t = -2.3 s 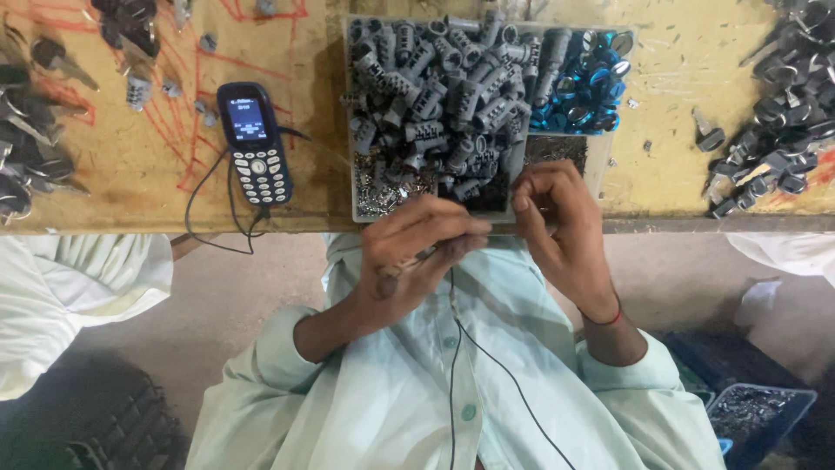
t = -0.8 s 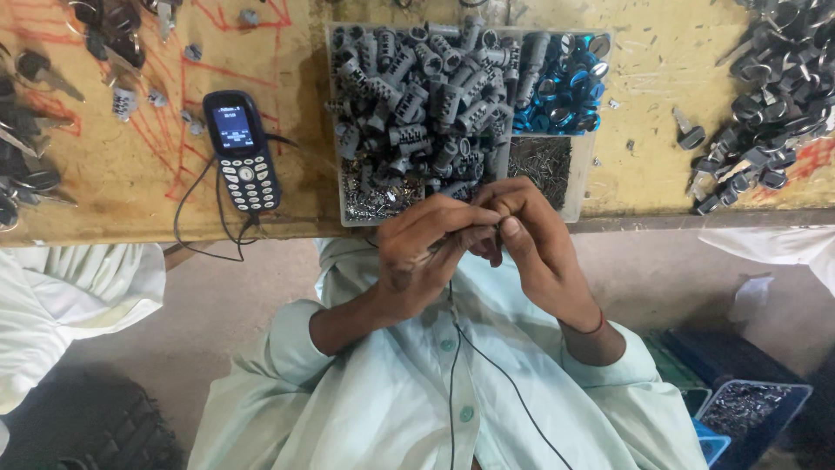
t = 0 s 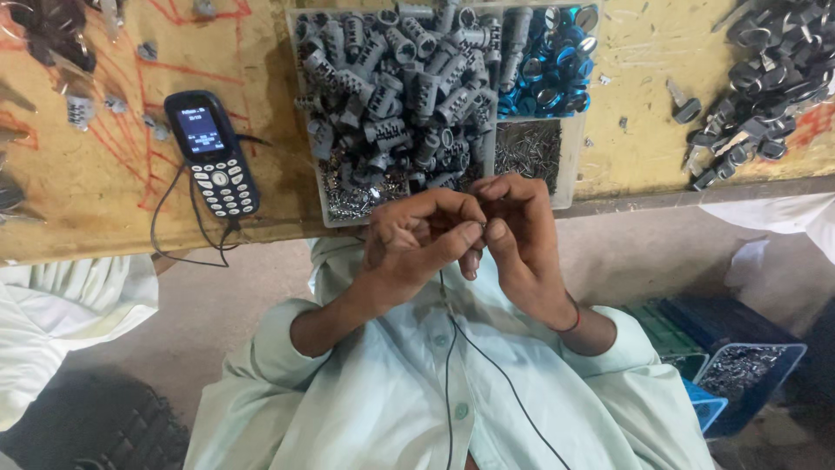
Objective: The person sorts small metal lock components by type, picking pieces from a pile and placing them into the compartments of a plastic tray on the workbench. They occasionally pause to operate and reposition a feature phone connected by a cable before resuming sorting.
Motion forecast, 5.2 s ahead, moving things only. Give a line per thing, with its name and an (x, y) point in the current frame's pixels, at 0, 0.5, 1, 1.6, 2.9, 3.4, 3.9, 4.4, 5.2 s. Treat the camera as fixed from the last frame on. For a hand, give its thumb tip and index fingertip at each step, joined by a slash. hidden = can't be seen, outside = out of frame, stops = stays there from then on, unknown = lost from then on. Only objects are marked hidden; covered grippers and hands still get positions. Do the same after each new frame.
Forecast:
gray lock cylinder: hidden hidden hidden hidden hidden hidden (506, 138) (496, 230) (494, 260)
left hand: (470, 227)/(479, 223) (476, 235)/(477, 226) (486, 237)/(489, 228) (470, 232)/(479, 223) (470, 253)/(474, 243) (481, 270)/(489, 267) (486, 261)/(491, 254) (481, 239)/(474, 238) (492, 271)/(490, 246)
right hand: (498, 220)/(498, 195) (516, 182)/(523, 169) (526, 179)/(536, 169) (493, 240)/(497, 232) (482, 256)/(495, 243) (510, 184)/(523, 165) (511, 157)/(518, 145) (508, 225)/(500, 208) (491, 258)/(496, 229)

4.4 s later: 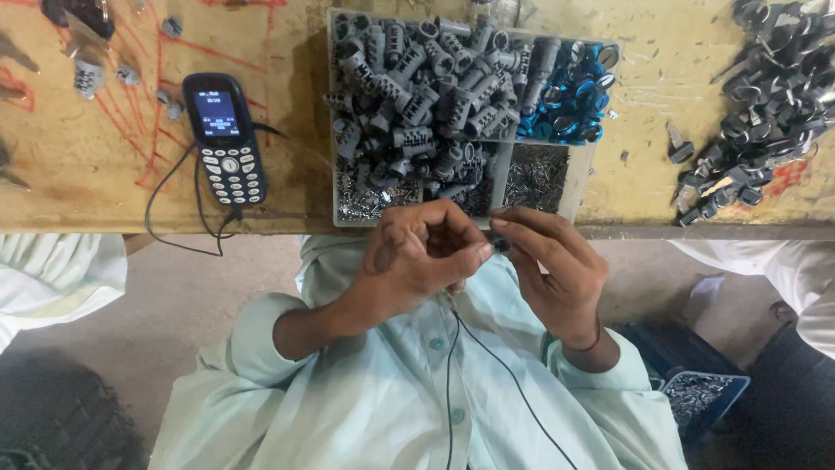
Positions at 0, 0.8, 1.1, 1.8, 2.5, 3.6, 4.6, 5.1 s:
gray lock cylinder: (498, 244) (495, 273) (496, 265) (498, 245) (497, 249) (497, 259) hidden hidden
black-headed key: (678, 148) (678, 148) (678, 148) (678, 148) (678, 148) (532, 253) hidden hidden
left hand: (485, 251)/(476, 250) (492, 284)/(492, 259) (487, 288)/(490, 277) (482, 259)/(497, 253) (482, 269)/(482, 264) (493, 264)/(512, 243) (358, 227)/(376, 195) (373, 228)/(368, 217)
right hand: (509, 240)/(505, 223) (489, 271)/(500, 244) (566, 207)/(569, 197) (607, 125)/(612, 125) (525, 262)/(514, 248) (552, 253)/(550, 243) (494, 216)/(494, 202) (482, 208)/(489, 196)

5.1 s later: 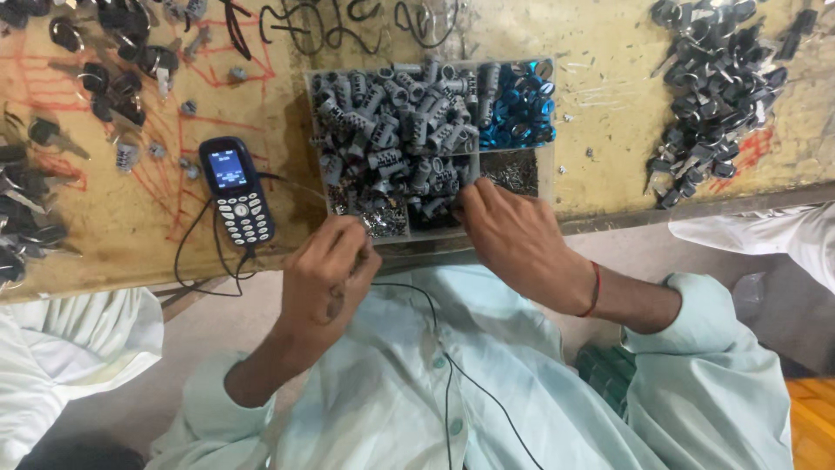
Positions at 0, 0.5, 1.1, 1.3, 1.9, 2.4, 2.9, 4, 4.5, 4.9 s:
gray lock cylinder: hidden hidden hidden hidden hidden hidden hidden (491, 256) (471, 250) hidden
left hand: (371, 251)/(364, 241) (461, 236)/(468, 223) (462, 249)/(463, 233) (459, 257)/(463, 243) (470, 256)/(472, 243) (471, 260)/(475, 250) (472, 260)/(474, 248) (472, 270)/(474, 268) (465, 259)/(461, 248) (463, 284)/(465, 265)
right hand: (470, 221)/(474, 209) (494, 220)/(484, 225) (484, 241)/(495, 220) (479, 236)/(472, 214) (518, 216)/(518, 208) (491, 261)/(496, 253) (491, 258)/(502, 252) (498, 260)/(495, 243) (488, 255)/(479, 245) (613, 185)/(617, 166)

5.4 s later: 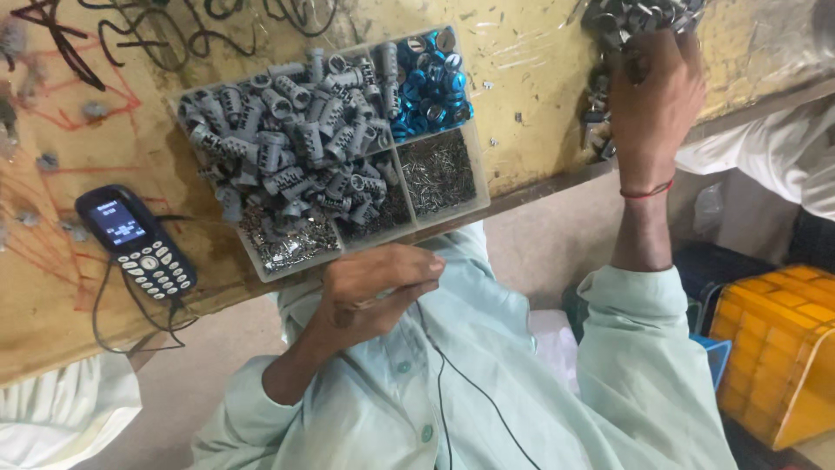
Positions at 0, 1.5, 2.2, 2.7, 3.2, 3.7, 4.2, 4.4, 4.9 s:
gray lock cylinder: hidden (436, 243) (432, 242) (424, 257) (417, 272) (425, 258) (472, 194) (493, 166) (549, 89)
blue metal lock cap: hidden (477, 95) (443, 238) (437, 255) (430, 274) (438, 257) (483, 197) (503, 172) (556, 101)
black-headed keys on a ring: hidden hidden hidden hidden (679, 103) (458, 245) (454, 259) (474, 235) (522, 177)
left hand: (431, 285)/(432, 273) (414, 269)/(432, 254) (421, 263)/(417, 260) (428, 288)/(433, 258) (430, 284)/(431, 258) (432, 264)/(423, 239) (411, 285)/(421, 261) (429, 297)/(440, 276) (413, 262)/(414, 229)
right hand: (626, 61)/(640, 53) (474, 106)/(464, 79) (457, 240)/(457, 230) (441, 280)/(433, 249) (649, 104)/(660, 94) (488, 249)/(454, 216) (471, 276)/(425, 220) (487, 302)/(430, 251) (541, 129)/(551, 119)

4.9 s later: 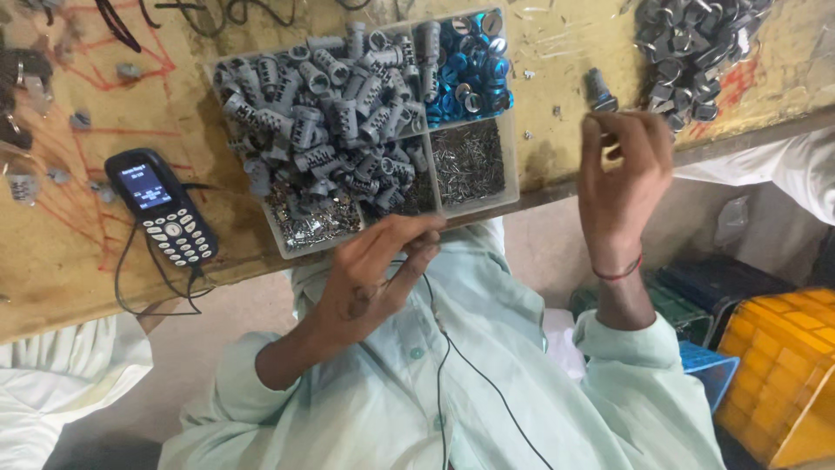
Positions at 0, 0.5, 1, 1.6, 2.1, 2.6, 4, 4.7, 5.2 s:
gray lock cylinder: (596, 86) (596, 86) (596, 86) (596, 86) (596, 86) (596, 86) (596, 86) (608, 98) (464, 202)
gray lock cylinder: hidden hidden (456, 178) (447, 237) (438, 241) hidden hidden (441, 246) (434, 251)
blue metal lock cap: (603, 101) (603, 101) (603, 101) (603, 101) (603, 101) (603, 101) (603, 101) (624, 100) (463, 213)
black-headed keys on a ring: (557, 173) (608, 120) (608, 120) (608, 120) (608, 120) (608, 120) (608, 120) (651, 110) (459, 230)
left hand: (435, 251)/(439, 218) (461, 258)/(463, 233) (420, 246)/(429, 247) (432, 252)/(432, 250) (426, 246)/(422, 247) (429, 252)/(422, 234) (438, 273)/(442, 261) (454, 258)/(454, 231) (440, 258)/(439, 225)
right hand: (578, 125)/(590, 114) (501, 233)/(503, 227) (440, 176)/(442, 151) (467, 226)/(443, 220) (472, 234)/(442, 226) (483, 153)/(485, 141) (468, 262)/(459, 199) (646, 125)/(675, 110) (461, 249)/(487, 218)

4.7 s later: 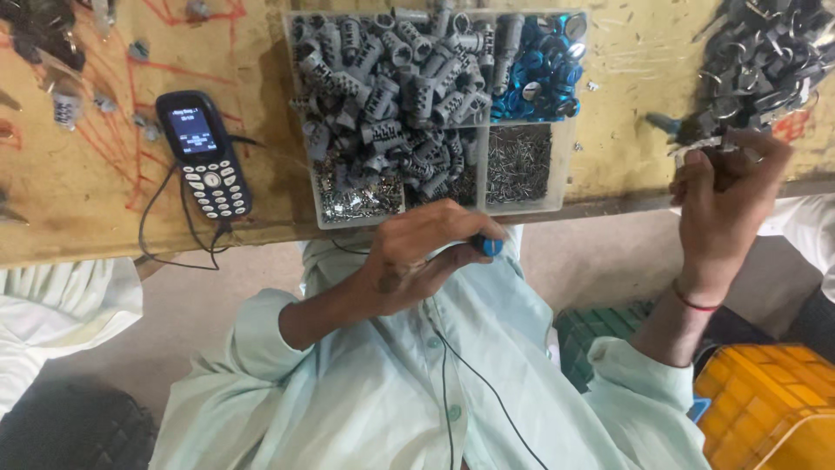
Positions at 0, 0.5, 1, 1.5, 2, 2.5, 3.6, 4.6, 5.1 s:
gray lock cylinder: (660, 123) (511, 202) (467, 201) (464, 208) (473, 194) hidden hidden hidden hidden
gray lock cylinder: (478, 242) (468, 245) (460, 249) (459, 258) (457, 248) (478, 307) (478, 282) (464, 253) (489, 262)
blue metal lock cap: (676, 128) (508, 213) (474, 213) (474, 212) (486, 196) hidden hidden hidden hidden
blue metal lock cap: (492, 245) (483, 248) (475, 250) (475, 256) (471, 245) (495, 308) (493, 284) (480, 256) (504, 262)
black-headed keys on a ring: (702, 142) (502, 229) (495, 240) (500, 232) (517, 219) hidden hidden hidden hidden
black-headed keys on a ring: hidden hidden hidden hidden hidden hidden hidden (502, 255) (522, 259)
left hand: (486, 255)/(496, 228) (472, 253)/(481, 221) (463, 264)/(469, 241) (466, 271)/(469, 244) (466, 261)/(460, 240) (488, 320)/(497, 296) (486, 297)/(494, 275) (475, 269)/(479, 246) (496, 283)/(486, 234)
right hand: (691, 157)/(723, 147) (490, 248)/(530, 221) (474, 271)/(492, 228) (505, 258)/(525, 207) (543, 235)/(573, 207) outside (731, 77)/(737, 58) (526, 251)/(497, 218) (543, 253)/(527, 199)

